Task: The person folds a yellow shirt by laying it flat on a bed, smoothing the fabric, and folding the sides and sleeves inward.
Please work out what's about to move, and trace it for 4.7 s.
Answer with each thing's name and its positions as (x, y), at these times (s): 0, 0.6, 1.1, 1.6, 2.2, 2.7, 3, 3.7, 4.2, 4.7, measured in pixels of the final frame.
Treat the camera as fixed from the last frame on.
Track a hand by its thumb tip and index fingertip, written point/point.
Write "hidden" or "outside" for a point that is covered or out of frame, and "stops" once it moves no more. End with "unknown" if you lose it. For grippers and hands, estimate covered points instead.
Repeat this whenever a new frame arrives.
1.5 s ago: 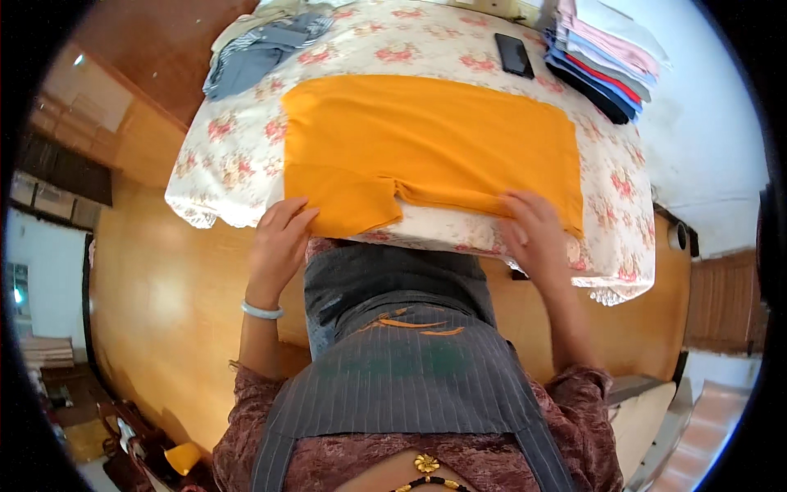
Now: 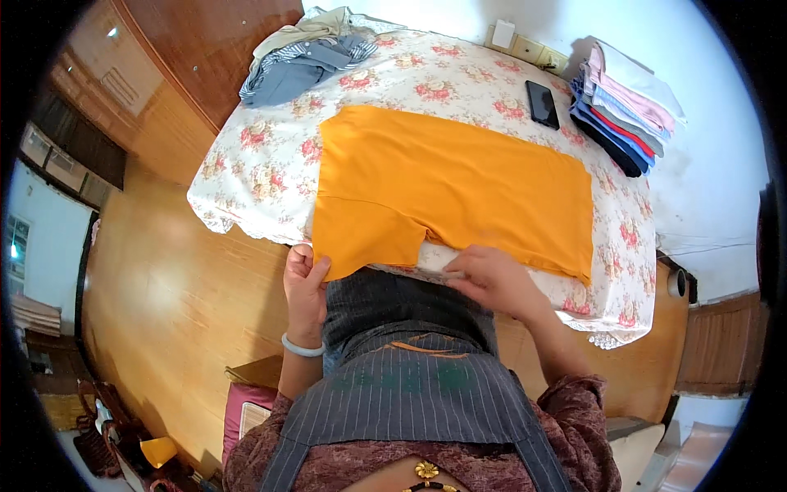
yellow shirt: (453, 187) (455, 180) (456, 180) (464, 185) (469, 190) (470, 189) (465, 190) (468, 189) (467, 185) (476, 186)
left hand: (325, 263)/(315, 254) (323, 255)/(335, 244) (333, 255)/(335, 235) (353, 257)/(353, 243) (339, 254)/(354, 246) (339, 260)/(345, 250) (305, 233)/(302, 249) (373, 118)/(366, 111) (440, 170)/(449, 131) (415, 189)/(412, 140)
right hand: (455, 286)/(449, 267) (391, 246)/(379, 226) (334, 201)/(331, 180) (397, 186)/(408, 159) (471, 312)/(455, 280) (489, 226)/(484, 200) (563, 152)/(563, 148) (579, 158)/(586, 164) (492, 169)/(497, 143) (554, 182)/(570, 164)

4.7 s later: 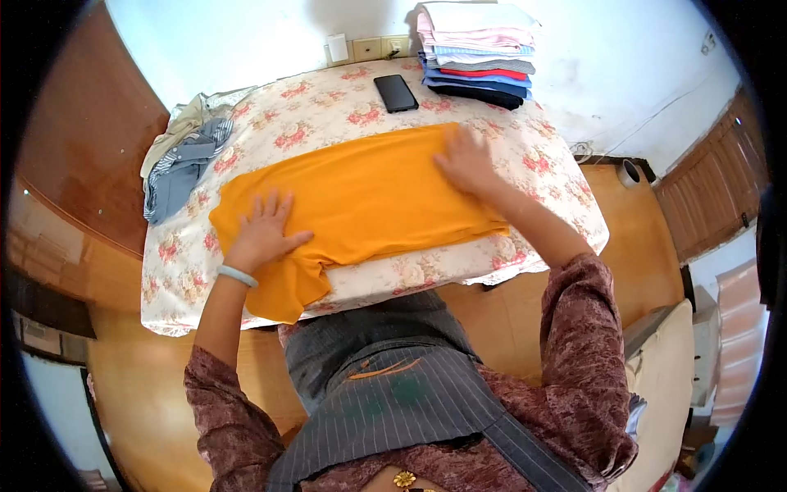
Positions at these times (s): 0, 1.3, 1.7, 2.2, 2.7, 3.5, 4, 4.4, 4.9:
yellow shirt: (363, 202) (336, 215) (333, 214) (339, 209) (342, 204) (341, 203) (335, 207) (339, 209) (344, 206)
left hand: (308, 234)/(289, 192) (264, 317)/(266, 292) (243, 299)/(250, 286) (229, 227)/(238, 233) (247, 217)/(243, 225) (238, 246)/(231, 229) (282, 276)/(272, 242) (272, 279)/(251, 249) (322, 276)/(323, 268)
right hand: (436, 157)/(445, 131) (325, 304)/(304, 282) (317, 304)/(300, 280) (305, 293)/(290, 259) (323, 235)/(328, 214) (331, 249)/(329, 225) (330, 282)/(319, 249) (428, 254)/(426, 222) (494, 232)/(490, 223)

